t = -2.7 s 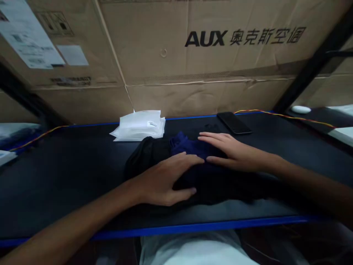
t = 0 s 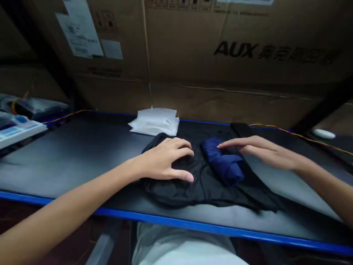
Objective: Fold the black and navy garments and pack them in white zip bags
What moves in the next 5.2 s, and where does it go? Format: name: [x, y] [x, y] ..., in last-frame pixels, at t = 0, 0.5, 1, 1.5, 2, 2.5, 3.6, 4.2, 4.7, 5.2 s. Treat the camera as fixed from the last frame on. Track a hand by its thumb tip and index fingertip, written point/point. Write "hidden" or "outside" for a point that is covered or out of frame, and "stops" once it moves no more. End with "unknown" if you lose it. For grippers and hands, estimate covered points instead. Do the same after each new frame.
navy garment: [223, 160] [223, 160] [223, 160] [223, 160] [223, 160] [223, 160] [223, 160] [233, 159] [210, 164] [209, 165]
white ROCKBROS zip bag: [156, 120] [156, 120] [159, 120] [188, 131] [188, 126] [198, 133] [180, 139] [168, 142] [173, 146] [174, 141]
left hand: [190, 180]/[192, 160] [187, 191]/[195, 159] [148, 124]/[152, 115] [175, 129]/[181, 120] [172, 133]/[169, 119] [165, 112]/[154, 112] [173, 148]/[173, 145] [175, 147]/[182, 150] [188, 158]/[188, 160] [186, 150]/[193, 146]
right hand: [235, 150]/[219, 149] [210, 146]/[204, 143] [205, 165]/[199, 144] [206, 139]/[207, 136] [218, 128]/[217, 125] [242, 102]/[240, 110] [211, 154]/[202, 131] [221, 150]/[210, 135] [199, 149]/[198, 142] [197, 144]/[195, 141]

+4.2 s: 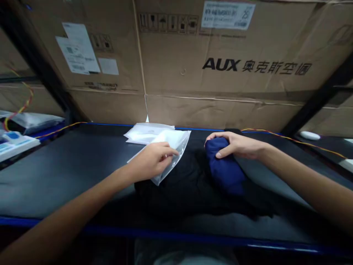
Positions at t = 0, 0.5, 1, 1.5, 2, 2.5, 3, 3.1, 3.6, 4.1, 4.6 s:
navy garment: [224, 167] [203, 173] [203, 175] [207, 176] [203, 169] [197, 165] [199, 162] [199, 159] hidden hidden hidden
white ROCKBROS zip bag: [164, 152] [170, 156] [170, 151] [174, 148] [180, 153] [184, 150] [186, 141] [187, 142] [186, 145] [184, 143] [179, 139]
left hand: [172, 157]/[179, 159] [184, 167]/[184, 169] [182, 159]/[189, 155] [187, 163]/[197, 162] [192, 165]/[194, 160] [189, 161]/[185, 153] [191, 161]/[179, 173] [195, 163]/[184, 175] [174, 131]/[176, 135] [182, 148]/[183, 142] [179, 142]/[178, 136]
right hand: [215, 158]/[204, 143] [194, 158]/[193, 151] [193, 153]/[190, 150] [188, 156]/[188, 155] [188, 151]/[184, 142] [192, 156]/[187, 137] [193, 147]/[195, 129] [192, 145]/[196, 127] [188, 142]/[192, 121] [189, 151]/[185, 141] [191, 140]/[190, 140]

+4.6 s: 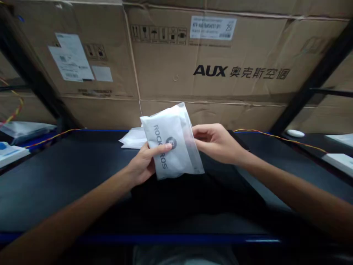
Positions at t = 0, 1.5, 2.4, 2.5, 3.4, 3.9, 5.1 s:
white ROCKBROS zip bag: [173, 142] [187, 148] [181, 162] [185, 168] [172, 155] [179, 152] [189, 131]
left hand: [173, 145]/[172, 139] [163, 135]/[164, 136] [161, 135]/[162, 139] [167, 139]/[167, 144] [156, 128]/[155, 135] [161, 131]/[160, 136] [179, 141]/[181, 133]
right hand: [184, 142]/[184, 143] [218, 131]/[216, 132] [190, 145]/[192, 147] [187, 144]/[189, 147] [200, 137]/[200, 139] [205, 135]/[206, 136] [205, 147]/[203, 133]

